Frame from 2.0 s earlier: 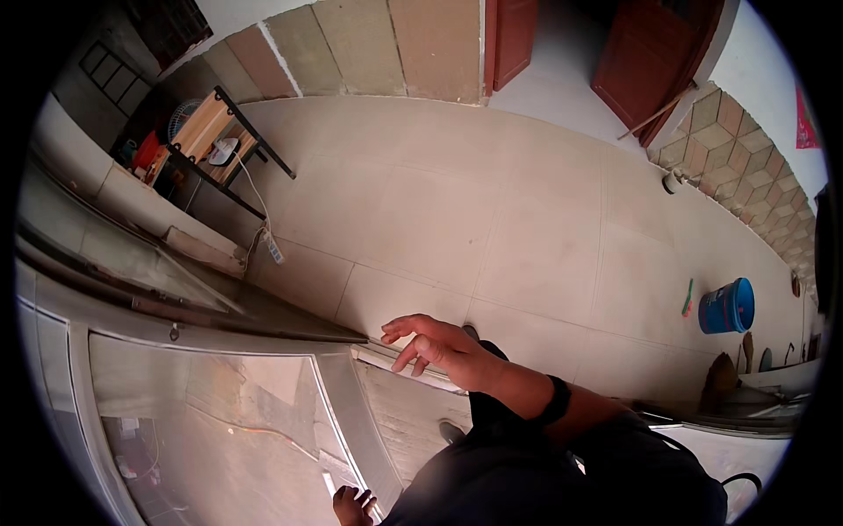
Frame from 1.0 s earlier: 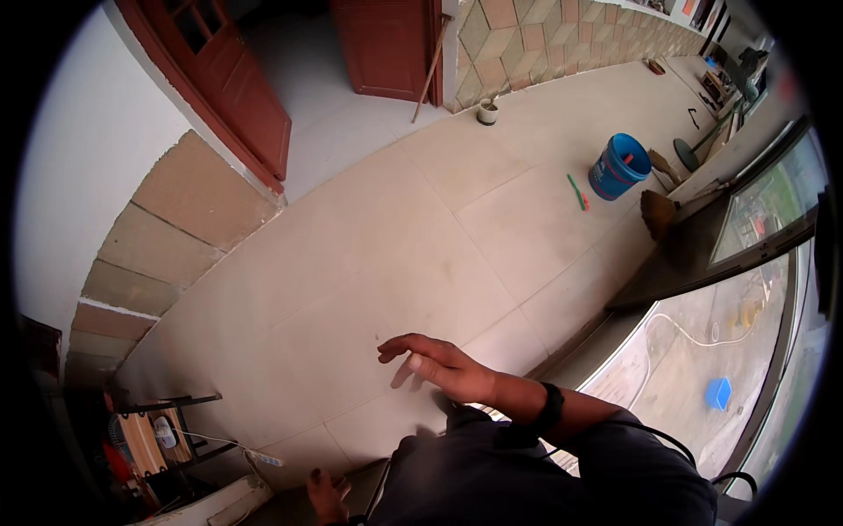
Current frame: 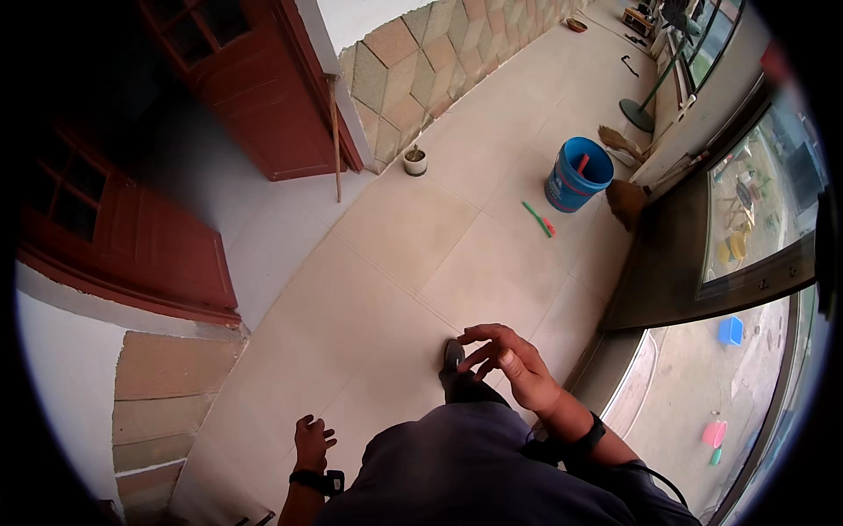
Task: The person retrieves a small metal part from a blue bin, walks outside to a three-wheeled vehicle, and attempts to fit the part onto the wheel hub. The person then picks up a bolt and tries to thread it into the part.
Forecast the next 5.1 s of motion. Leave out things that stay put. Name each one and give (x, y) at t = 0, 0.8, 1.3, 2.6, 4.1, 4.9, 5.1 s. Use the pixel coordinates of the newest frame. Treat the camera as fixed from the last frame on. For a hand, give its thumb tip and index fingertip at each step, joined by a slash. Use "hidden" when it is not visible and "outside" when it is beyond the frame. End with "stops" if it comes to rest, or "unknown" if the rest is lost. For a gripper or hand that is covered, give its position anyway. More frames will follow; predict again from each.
left hand: (320, 422)/(312, 417) (377, 156)/(369, 159) (448, 71)/(439, 74) (536, 13)/(530, 15) outside outside outside
right hand: (500, 353)/(470, 333) (551, 55)/(534, 67) (582, 16)/(570, 24) outside outside stops

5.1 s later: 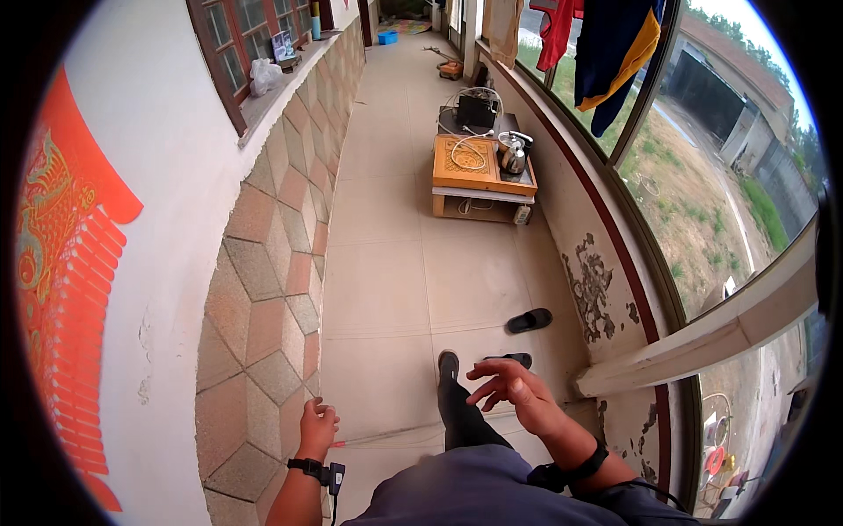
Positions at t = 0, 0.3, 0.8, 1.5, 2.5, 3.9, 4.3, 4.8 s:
left hand: (330, 410)/(320, 401) (321, 348)/(312, 347) (318, 204)/(312, 210) (337, 107)/(331, 113) (367, 50)/(363, 54) (379, 18)/(377, 20) stops
right hand: (517, 381)/(480, 366) (462, 185)/(439, 194) (404, 76)/(394, 88) (399, 27)/(394, 34) (412, 5)/(408, 10) outside outside unknown

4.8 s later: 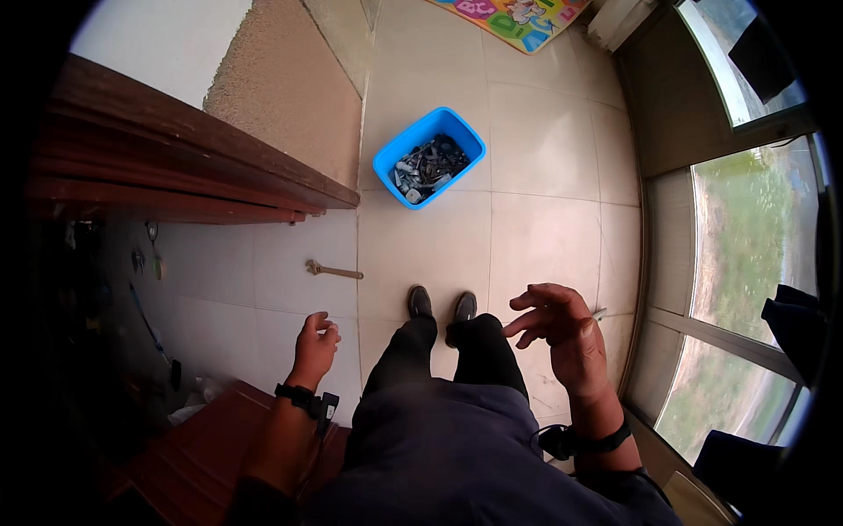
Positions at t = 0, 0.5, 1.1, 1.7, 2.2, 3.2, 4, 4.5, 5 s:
brass fitting: hidden hidden hidden hidden hidden hidden (459, 151) (479, 137) (478, 133)
small metal sleeve with dark end: hidden hidden hidden hidden hidden hidden (464, 131) (481, 119) (477, 114)
left hand: (334, 327)/(325, 315) (371, 215)/(365, 205) (402, 177)/(400, 167) (413, 177)/(412, 167) (417, 170)/(416, 163) (420, 171)/(417, 170) (456, 149)/(458, 149) (472, 131)/(477, 129) (467, 127)/(473, 127)

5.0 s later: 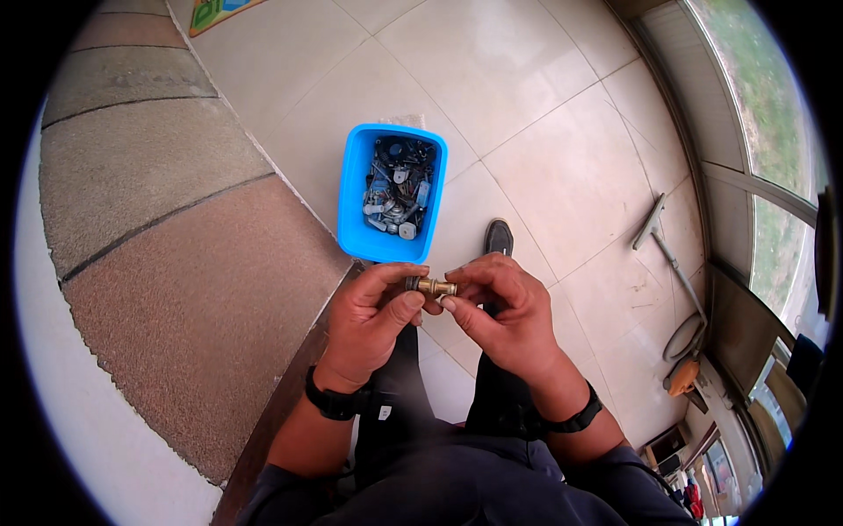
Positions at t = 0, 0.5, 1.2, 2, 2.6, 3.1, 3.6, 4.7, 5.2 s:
brass fitting: (443, 288) (443, 307) (459, 316) (471, 305) (408, 286) (374, 246) hidden hidden hidden
small metal sleeve with dark end: (418, 284) (426, 308) (437, 315) (635, 134) stops
left hand: (417, 298)/(424, 270) (400, 301)/(436, 305) (412, 310)/(432, 326) (430, 325)/(439, 312) (404, 285)/(404, 283) (369, 239)/(369, 241) (359, 197)/(358, 199) (417, 164)/(416, 168) (421, 148)/(417, 154)
right hand: (448, 304)/(453, 280) (443, 321)/(447, 297) (463, 333)/(463, 314) (482, 308)/(463, 289) (447, 287)/(439, 278) (562, 169)/(569, 159) (589, 130)/(605, 116) (589, 141)/(598, 130) (555, 172)/(562, 158)

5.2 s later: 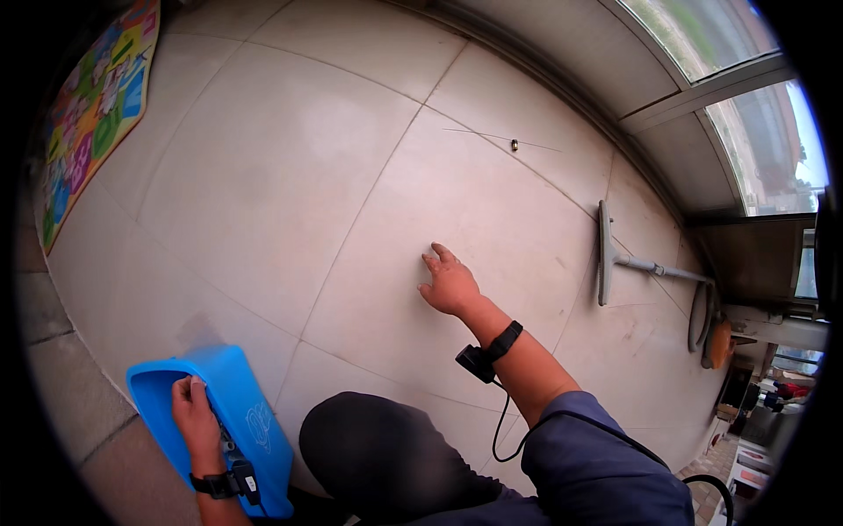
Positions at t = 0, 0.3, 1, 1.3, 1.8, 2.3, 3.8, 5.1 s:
brass fitting: hidden hidden (212, 372) (216, 374) (196, 397) (194, 393) (137, 459) (135, 450)
small metal sleeve with dark end: (514, 145) (514, 145) (514, 145) (514, 145) (514, 145) (519, 166) (125, 471) (132, 450)
left hand: (193, 378)/(199, 385) (191, 375)/(199, 379) (204, 373)/(211, 375) (209, 375)/(213, 376) (192, 395)/(198, 397) (188, 390)/(197, 397) (138, 466)/(132, 449) (137, 460)/(130, 444)
right hand: (425, 286)/(427, 257) (393, 292)/(394, 261) (525, 226)/(513, 195) (579, 194)/(582, 174) (539, 172)/(544, 151) (522, 185)/(522, 177) (138, 449)/(128, 436) (133, 444)/(138, 437)

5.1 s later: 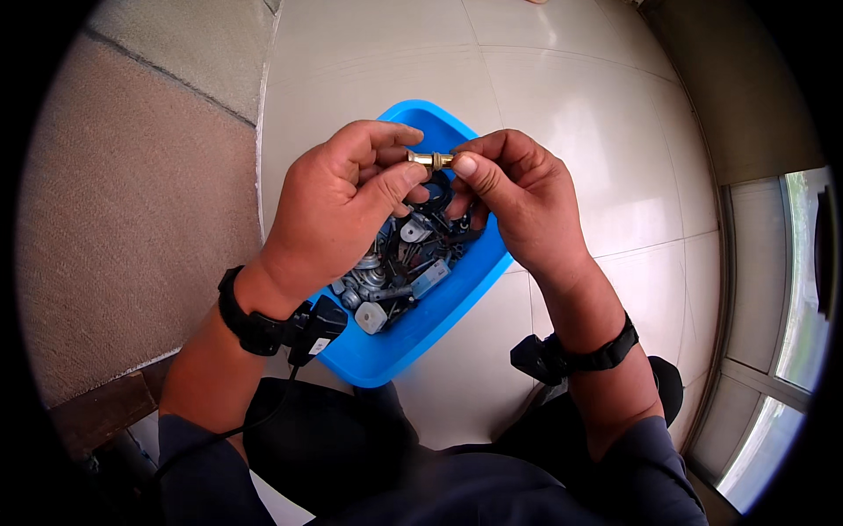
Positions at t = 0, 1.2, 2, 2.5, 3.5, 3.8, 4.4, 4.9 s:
brass fitting: (423, 160) (430, 161) (412, 182) (418, 190) (417, 194) (406, 189) hidden hidden
small metal sleeve with dark end: (448, 160) (440, 169) (429, 188) (434, 195) (432, 196) hidden hidden hidden
left hand: (412, 170)/(421, 148) (420, 165)/(419, 175) (409, 199)/(407, 184) (405, 199)/(413, 184) (406, 202)/(416, 187) (400, 200)/(410, 183) (362, 243)/(363, 235) (360, 243)/(361, 238)
right hand: (458, 161)/(456, 165) (457, 158)/(454, 165) (436, 163)/(441, 192) (439, 154)/(441, 210) (438, 157)/(433, 210) (443, 153)/(432, 210) (474, 167)/(475, 181) (493, 169)/(489, 178)

